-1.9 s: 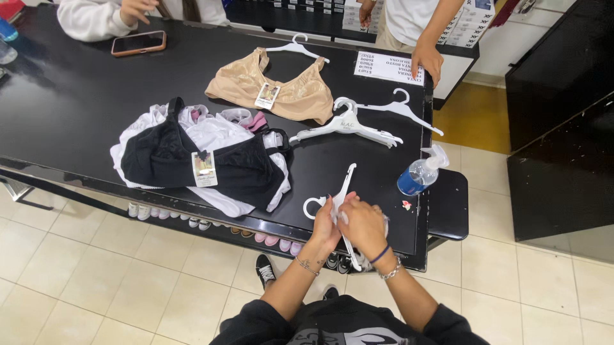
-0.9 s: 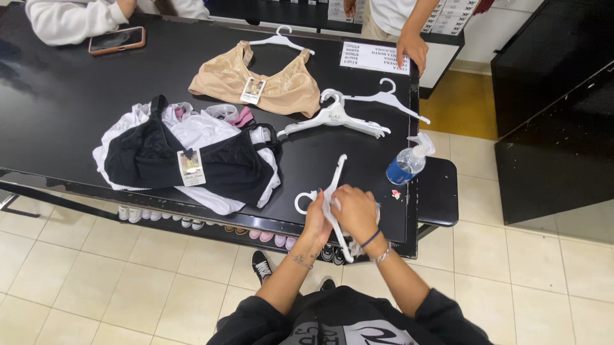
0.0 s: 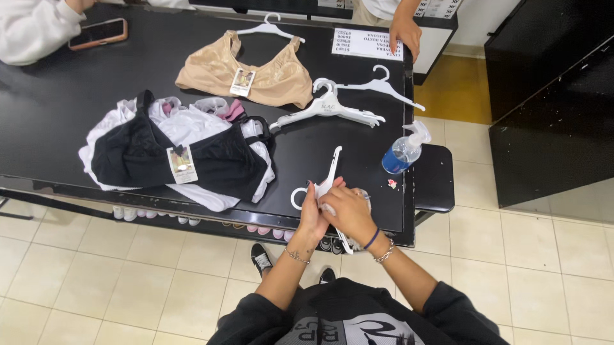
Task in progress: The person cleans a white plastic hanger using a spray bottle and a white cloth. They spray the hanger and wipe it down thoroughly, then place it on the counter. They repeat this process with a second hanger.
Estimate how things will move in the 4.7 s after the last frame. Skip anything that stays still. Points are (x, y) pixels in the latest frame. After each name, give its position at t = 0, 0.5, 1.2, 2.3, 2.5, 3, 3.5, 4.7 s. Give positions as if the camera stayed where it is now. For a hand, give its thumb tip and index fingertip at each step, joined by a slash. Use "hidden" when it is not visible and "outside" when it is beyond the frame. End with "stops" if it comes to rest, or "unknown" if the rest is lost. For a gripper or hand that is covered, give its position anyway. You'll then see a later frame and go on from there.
white plastic hanger: (323, 191) (314, 174) (324, 174) (309, 202) (299, 203) (293, 213) (269, 206) (286, 164)
off-white fringed cloth: (355, 205) (354, 201) (338, 213) (341, 191) (331, 221) (327, 225) (348, 222) (356, 217)
left hand: (310, 184)/(338, 181) (297, 162)/(321, 152) (312, 178)/(328, 147) (313, 178)/(328, 181) (295, 187)/(318, 173) (288, 208)/(311, 187) (255, 209)/(256, 197) (286, 167)/(285, 162)
right hand: (323, 215)/(322, 208) (321, 209)/(320, 204) (323, 195)/(324, 191) (310, 203)/(314, 199) (312, 214)/(314, 212) (310, 212)/(313, 212) (350, 205)/(351, 202) (351, 206)/(353, 202)

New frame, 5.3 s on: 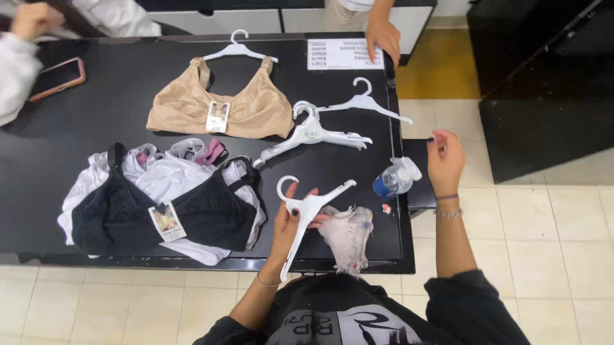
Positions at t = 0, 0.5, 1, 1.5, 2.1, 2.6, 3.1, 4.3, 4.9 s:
white plastic hanger: (308, 207) (317, 196) (321, 177) (268, 232) (242, 280) (298, 184) (238, 182) (195, 189) (209, 192)
white plastic hanger: (362, 102) (373, 94) (341, 191) (272, 237) (239, 279) (295, 183) (236, 180) (195, 188) (209, 192)
pile of black and white bras: (163, 203) (163, 203) (163, 203) (163, 203) (163, 203) (153, 207) (122, 206) (67, 208) (67, 208)
left hand: (296, 211)/(294, 187) (313, 205)/(310, 188) (326, 195)/(306, 169) (231, 302)/(248, 218) (239, 302)/(234, 297) (195, 229)/(173, 207) (170, 222)/(146, 188) (235, 225)/(237, 205) (300, 151)/(302, 138)
right hand: (432, 141)/(435, 132) (408, 109)/(407, 113) (387, 232)/(379, 217) (302, 266)/(299, 244) (256, 285)/(251, 273) (305, 215)/(307, 217) (248, 207)/(253, 198) (259, 234)/(254, 220) (345, 248)/(352, 221)

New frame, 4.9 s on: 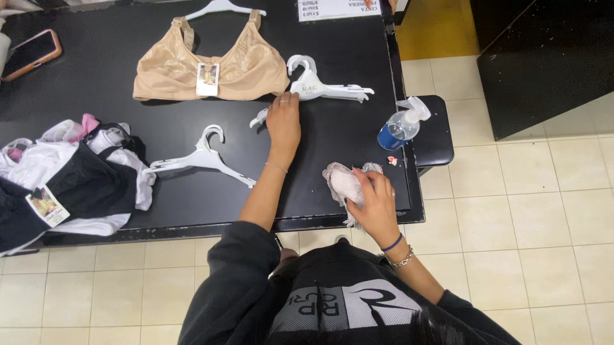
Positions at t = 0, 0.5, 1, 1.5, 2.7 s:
off-white fringed cloth: (347, 186) (340, 183) (375, 196) (402, 233) (372, 308)
translucent plastic hanger: (307, 88) (302, 103) (323, 154) (362, 185) (300, 245)
left hand: (297, 107)/(298, 91) (289, 142)/(293, 133) (349, 197)/(342, 190) (387, 243)/(370, 215) (340, 300)/(333, 285)
right hand: (350, 204)/(355, 175) (333, 198)/(347, 169) (401, 199)/(406, 180) (416, 217)/(409, 199) (409, 320)/(418, 305)

